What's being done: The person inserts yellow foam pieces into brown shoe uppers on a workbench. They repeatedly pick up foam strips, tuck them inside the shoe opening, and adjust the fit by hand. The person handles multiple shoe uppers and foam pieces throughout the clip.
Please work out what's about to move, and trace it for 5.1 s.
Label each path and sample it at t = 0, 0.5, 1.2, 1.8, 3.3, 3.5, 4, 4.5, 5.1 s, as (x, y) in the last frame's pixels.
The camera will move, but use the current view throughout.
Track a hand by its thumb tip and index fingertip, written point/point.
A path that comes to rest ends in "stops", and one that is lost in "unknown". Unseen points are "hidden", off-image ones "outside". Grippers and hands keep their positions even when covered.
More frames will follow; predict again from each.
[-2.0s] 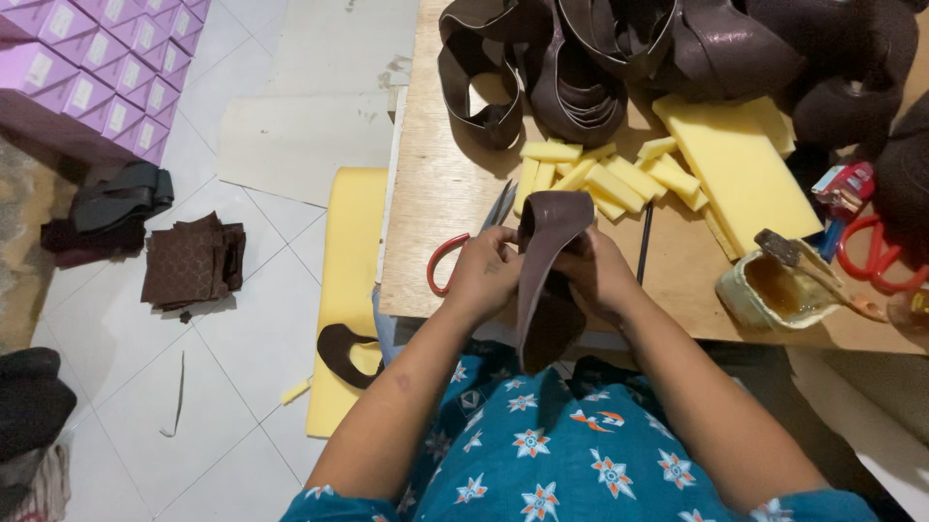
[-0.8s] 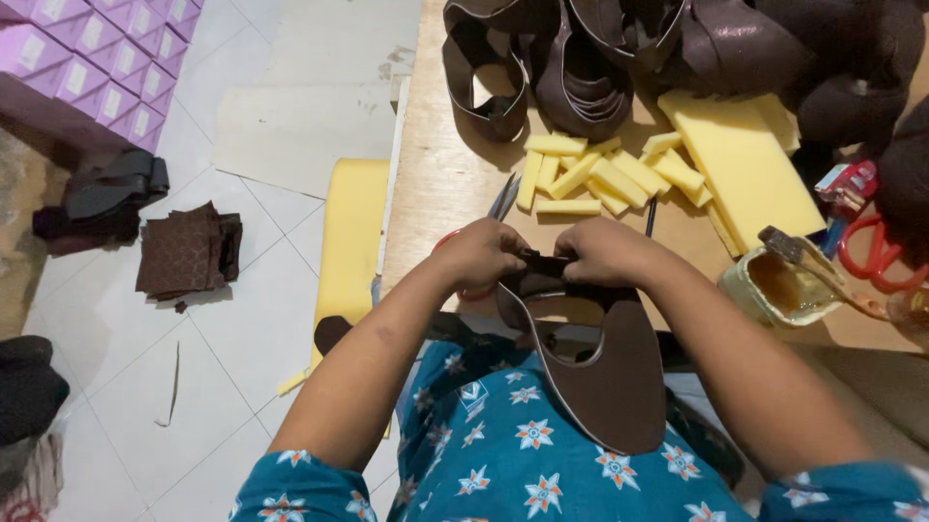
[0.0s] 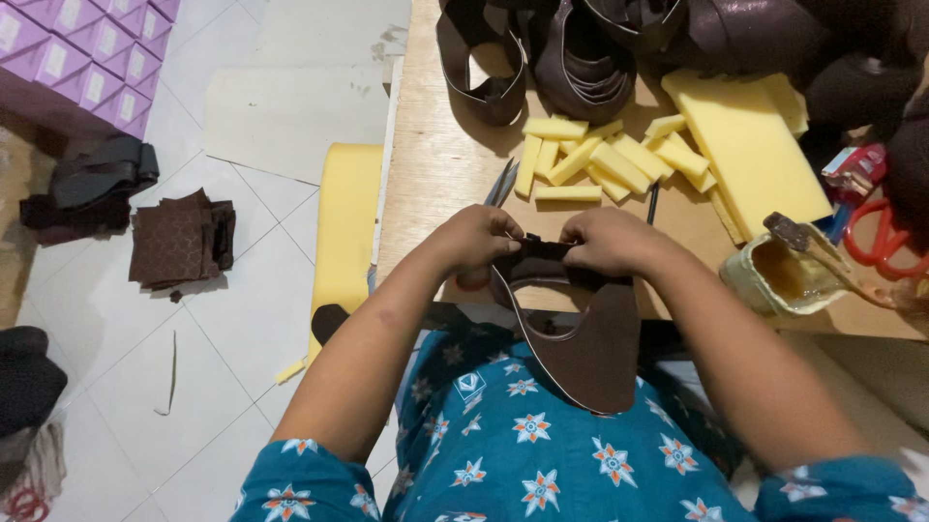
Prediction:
brown leather shoe upper: (578, 322) (578, 319) (576, 305) (573, 311) (586, 236) (595, 266) (605, 300) (592, 172) (565, 199)
left hand: (513, 249)/(517, 240) (531, 242)/(532, 235) (530, 231)/(528, 222) (530, 237)/(536, 231) (572, 215)/(577, 187) (575, 243)/(596, 221) (593, 264)/(599, 268) (530, 191)/(545, 178) (568, 226)/(584, 226)
right hand: (570, 263)/(570, 249) (555, 253)/(557, 235) (584, 240)/(575, 219) (576, 246)/(576, 228) (614, 236)/(617, 196) (658, 273)/(630, 201) (639, 282)/(619, 273) (622, 287)/(612, 265) (602, 256)/(593, 245)

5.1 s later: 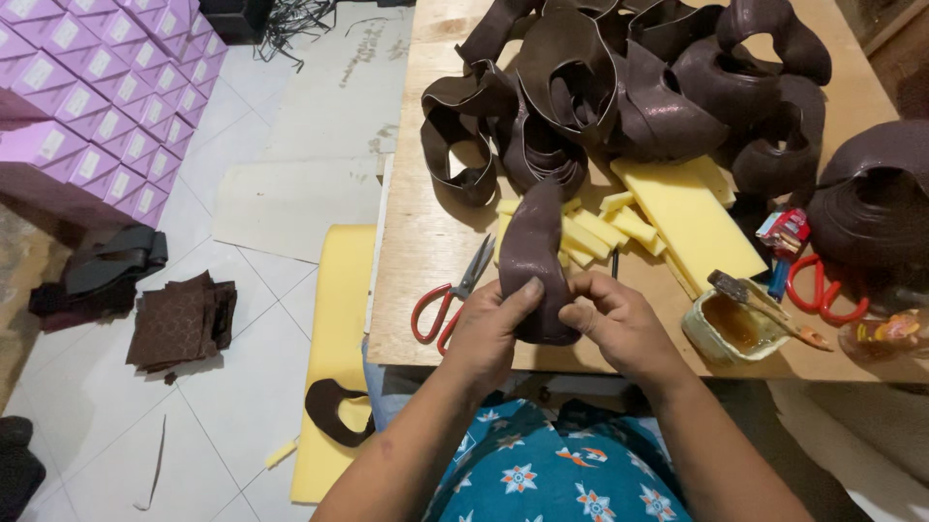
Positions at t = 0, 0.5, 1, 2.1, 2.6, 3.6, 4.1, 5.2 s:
brown leather shoe upper: (533, 264) (488, 251) (522, 240) (563, 275) (579, 332) (545, 307) (575, 273) (507, 221)
left hand: (536, 287)/(552, 287) (486, 270)/(494, 264) (509, 338)/(527, 322) (503, 293)/(492, 277) (508, 290)/(491, 271) (534, 306)/(536, 288) (536, 304)/(529, 283) (497, 297)/(503, 289)
right hand: (570, 313)/(562, 304) (603, 259)/(562, 302) (621, 330)/(578, 302) (546, 284)/(542, 294) (554, 285)/(541, 293) (547, 297)/(554, 274) (553, 278)/(545, 277) (540, 317)/(536, 306)

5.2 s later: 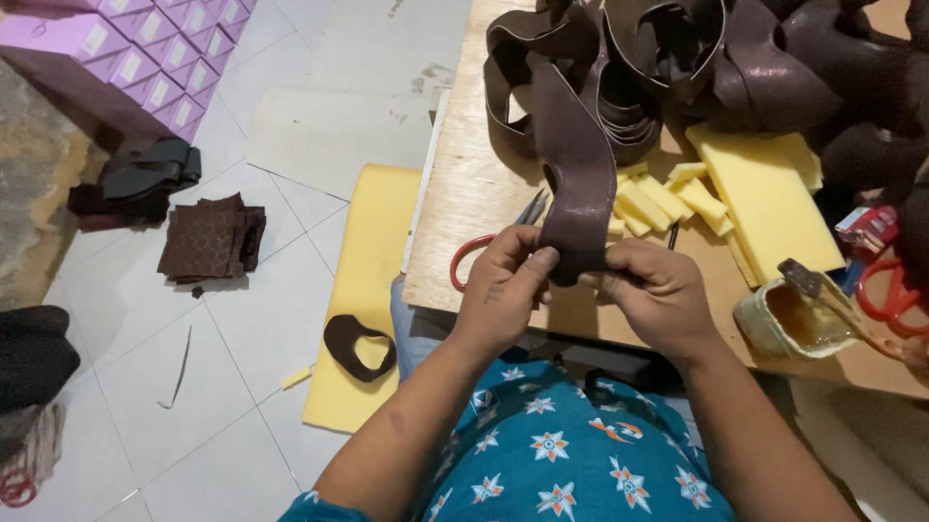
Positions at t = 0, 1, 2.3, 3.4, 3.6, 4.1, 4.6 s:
brown leather shoe upper: (575, 174) (449, 146) (350, 342) stops
brown leather shoe upper: outside outside outside outside outside outside (518, 211)
left hand: (548, 254)/(554, 247) (399, 224)/(380, 200) (348, 266)/(338, 263) outside outside (517, 12)/(504, 11) (560, 264)/(555, 256)
right hand: (591, 281)/(588, 269) (572, 288)/(581, 239) (607, 263)/(610, 254) (578, 294)/(585, 282) (578, 289)/(586, 276) (581, 269)/(589, 255) (585, 242)/(565, 243)

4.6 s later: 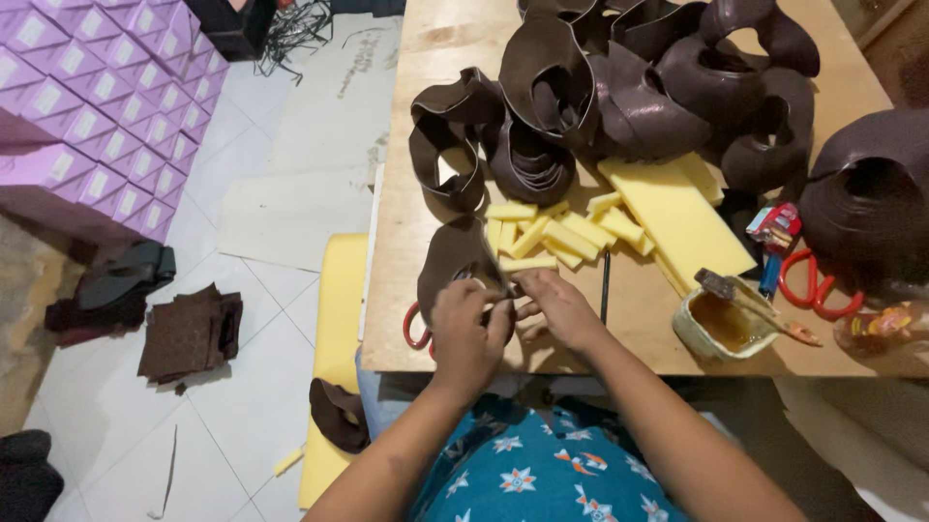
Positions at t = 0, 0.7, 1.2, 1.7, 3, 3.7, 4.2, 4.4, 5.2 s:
brown leather shoe upper: (459, 264) (444, 283) (442, 287) (444, 288) (585, 344) (517, 324) (487, 342) (490, 310) (518, 337)
left hand: (503, 308)/(498, 301) (511, 331)/(511, 329) (519, 303)/(522, 309) (508, 299)/(514, 312) (535, 316)/(525, 288) (531, 314)/(526, 298) (525, 314)/(522, 313) (518, 314)/(509, 318) (532, 317)/(522, 300)
right hand: (530, 281)/(515, 284) (527, 326)/(532, 314) (528, 324)/(532, 309) (523, 325)/(534, 308) (526, 356)/(531, 293) (552, 308)/(542, 308) (542, 318)/(536, 316) (544, 302)/(543, 300) (543, 309)/(540, 300)

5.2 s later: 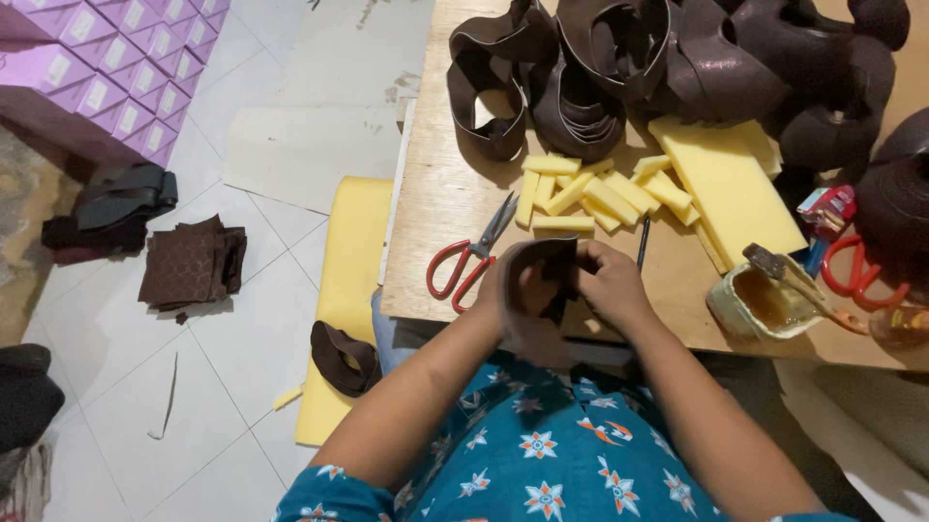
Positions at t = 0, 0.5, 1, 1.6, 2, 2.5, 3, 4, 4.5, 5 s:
brown leather shoe upper: (540, 297) (551, 245) (540, 237) (488, 245) (520, 229) (520, 244) (544, 217) (519, 233) (523, 226) (498, 234)
yellow foam strip: (630, 191) (630, 191) (630, 191) (630, 191) (630, 191) (612, 191) (567, 231) (549, 252) (548, 266) (534, 260)
left hand: (556, 278)/(548, 260) (546, 258)/(537, 256) (534, 266)/(519, 261) (525, 256)/(525, 257) (539, 247)/(537, 229) (531, 264)/(520, 252) (532, 251)/(531, 241) (533, 247)/(524, 242) (527, 251)/(520, 237) (525, 249)/(526, 243)
right hand: (568, 272)/(564, 262) (560, 267)/(550, 246) (558, 252)/(556, 236) (549, 267)/(553, 229) (585, 225)/(584, 206) (615, 213)/(628, 201) (558, 243)/(549, 244) (551, 247)/(552, 258) (542, 249)/(549, 245) (536, 254)/(544, 247)

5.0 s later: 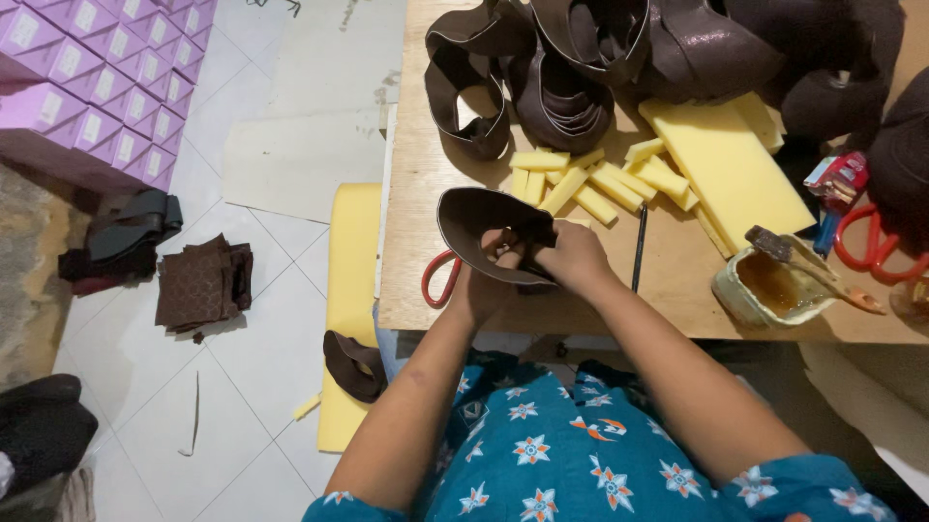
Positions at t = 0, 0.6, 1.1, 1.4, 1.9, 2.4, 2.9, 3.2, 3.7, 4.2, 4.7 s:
brown leather shoe upper: (493, 235) (491, 239) (513, 240) (494, 254) (501, 282) (520, 291) (520, 290) (520, 293) (511, 275) (524, 267) (501, 240)
left hand: (522, 248)/(523, 242) (528, 255)/(525, 248) (529, 261)/(530, 240) (529, 258)/(527, 242) (534, 257)/(532, 242) (522, 289)/(520, 269) (527, 284)/(523, 262) (526, 266)/(525, 266) (524, 271)/(532, 244) (528, 258)/(531, 240) (521, 258)/(523, 261)
right hand: (534, 251)/(542, 242) (543, 241)/(557, 227) (553, 234)/(554, 223) (545, 254)/(558, 265) (539, 262)/(545, 243) (527, 270)/(524, 244) (533, 271)/(524, 247) (535, 261)/(534, 244) (535, 257)/(527, 231) (523, 248)/(549, 224) (543, 252)/(549, 257)

